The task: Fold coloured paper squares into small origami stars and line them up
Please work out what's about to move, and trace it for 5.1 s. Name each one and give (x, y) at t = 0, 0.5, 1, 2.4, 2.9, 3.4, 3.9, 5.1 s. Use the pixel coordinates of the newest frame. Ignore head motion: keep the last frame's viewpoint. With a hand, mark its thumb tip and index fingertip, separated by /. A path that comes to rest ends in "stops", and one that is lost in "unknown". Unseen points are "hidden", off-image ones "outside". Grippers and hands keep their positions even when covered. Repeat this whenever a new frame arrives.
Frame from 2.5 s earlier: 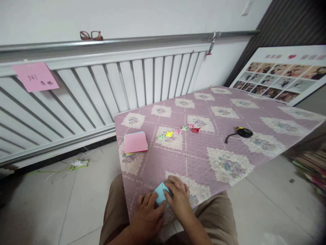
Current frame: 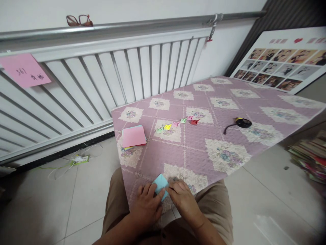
left hand: (161, 206)/(165, 190) (161, 207)/(165, 190) (162, 206)/(165, 190) (160, 210)/(164, 198) (155, 210)/(162, 203) (156, 189)/(157, 181) (156, 189)/(156, 187) (151, 192)/(152, 195)
right hand: (169, 191)/(165, 190) (170, 190)/(166, 189) (168, 194)/(162, 190) (176, 197)/(172, 188) (167, 186)/(168, 181) (167, 187)/(168, 184) (166, 187)/(166, 188) (167, 193)/(165, 194)

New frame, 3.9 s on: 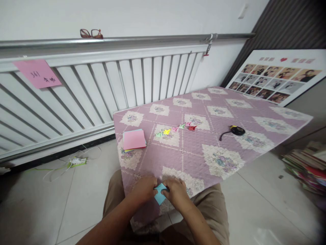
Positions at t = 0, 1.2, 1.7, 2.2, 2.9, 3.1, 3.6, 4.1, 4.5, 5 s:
light blue origami paper: (160, 193) (157, 190) (158, 188) (158, 188) (158, 188) (157, 188) (158, 188) (160, 189) (158, 187) (156, 188)
left hand: (154, 191)/(155, 189) (150, 194)/(150, 197) (151, 189)/(149, 193) (152, 188)/(149, 191) (152, 189)/(149, 191) (152, 188)/(149, 190) (154, 191)/(154, 191) (155, 194)/(159, 192) (154, 191)/(157, 190) (150, 184)/(152, 185)
right hand: (164, 189)/(164, 190) (165, 195)/(163, 196) (165, 190)/(166, 194) (164, 190)/(167, 195) (164, 190)/(167, 194) (164, 189)/(167, 195) (164, 189)/(167, 193) (169, 192)/(164, 187) (161, 199)/(156, 192) (160, 201)/(156, 192)

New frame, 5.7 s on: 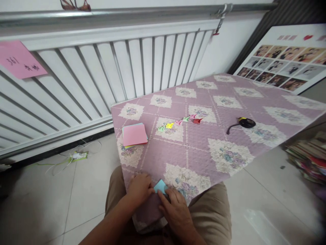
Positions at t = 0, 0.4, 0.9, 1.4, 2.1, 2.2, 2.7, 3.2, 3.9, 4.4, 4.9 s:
left hand: (152, 188)/(150, 187) (152, 187)/(150, 186) (161, 206)/(163, 193) (164, 212)/(164, 193) (164, 213)/(164, 193) (164, 214)/(164, 193) (163, 214)/(164, 195) (155, 210)/(154, 191) (151, 192)/(154, 190) stops
right hand: (160, 203)/(158, 191) (163, 200)/(161, 193) (166, 203)/(161, 194) (166, 188)/(166, 178) (161, 177)/(164, 164) (161, 175)/(163, 164) (164, 188)/(160, 190) (160, 192)/(159, 192) (163, 192)/(160, 192) stops

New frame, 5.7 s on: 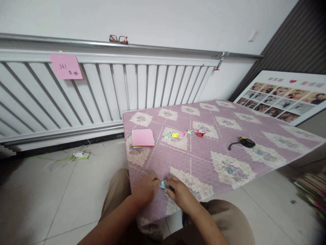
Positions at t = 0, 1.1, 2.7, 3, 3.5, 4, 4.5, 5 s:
light blue origami paper: (163, 184) (168, 198) (169, 203) (169, 204) (167, 203) (169, 204) (169, 201) (173, 202)
left hand: (157, 185)/(160, 187) (166, 193)/(164, 196) (165, 200)/(163, 201) (165, 200)/(163, 200) (165, 197)/(164, 195) (167, 196)/(166, 202) (165, 193)/(167, 186) (171, 201)/(167, 205)
right hand: (168, 190)/(165, 190) (171, 191)/(169, 197) (170, 197)/(174, 202) (170, 198)/(170, 205) (174, 208)/(165, 204) (172, 208)/(165, 211) (173, 208)/(172, 213) (177, 202)/(179, 213)

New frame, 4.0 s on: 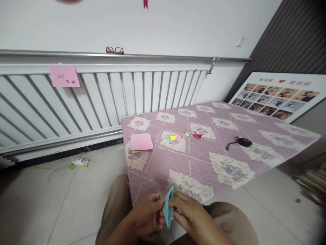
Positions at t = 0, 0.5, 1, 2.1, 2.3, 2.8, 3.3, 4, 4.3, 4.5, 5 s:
light blue origami paper: (168, 206) (168, 204) (171, 204) (168, 199) (170, 197) (169, 195) (171, 200) (172, 202) (172, 203) (171, 203) (166, 197)
left hand: (165, 199)/(166, 205) (163, 195)/(165, 188) (169, 204)/(166, 207) (165, 202)/(167, 181) (168, 196)/(165, 178) (172, 197)/(172, 208) (171, 208)/(171, 215) (172, 211)/(171, 218) (170, 212)/(171, 218) (168, 209)/(169, 214) (161, 192)/(159, 199)
right hand: (171, 210)/(164, 214) (171, 210)/(172, 216) (175, 204)/(178, 216) (172, 194)/(179, 206) (175, 193)/(180, 204) (174, 193)/(176, 203) (176, 191)/(180, 202) (176, 193)/(181, 203) (175, 193)/(178, 194) (174, 193)/(174, 195) (171, 197)/(176, 206)

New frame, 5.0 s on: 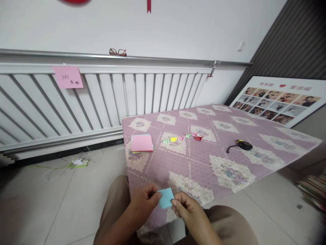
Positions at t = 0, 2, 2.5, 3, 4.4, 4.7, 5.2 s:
light blue origami paper: (166, 198) (176, 183) (180, 183) (179, 182) (179, 185) (178, 183) (178, 181)
left hand: (161, 194)/(158, 200) (171, 179)/(169, 186) (179, 188)/(178, 191) (182, 188)/(179, 191) (181, 190)/(178, 194) (181, 189)/(176, 193) (180, 187)/(174, 190)
right hand: (171, 198)/(176, 208) (181, 182)/(181, 192) (184, 176)/(183, 183) (184, 180)/(185, 188) (184, 180)/(180, 183) (183, 181)/(180, 182) (185, 180)/(181, 180)

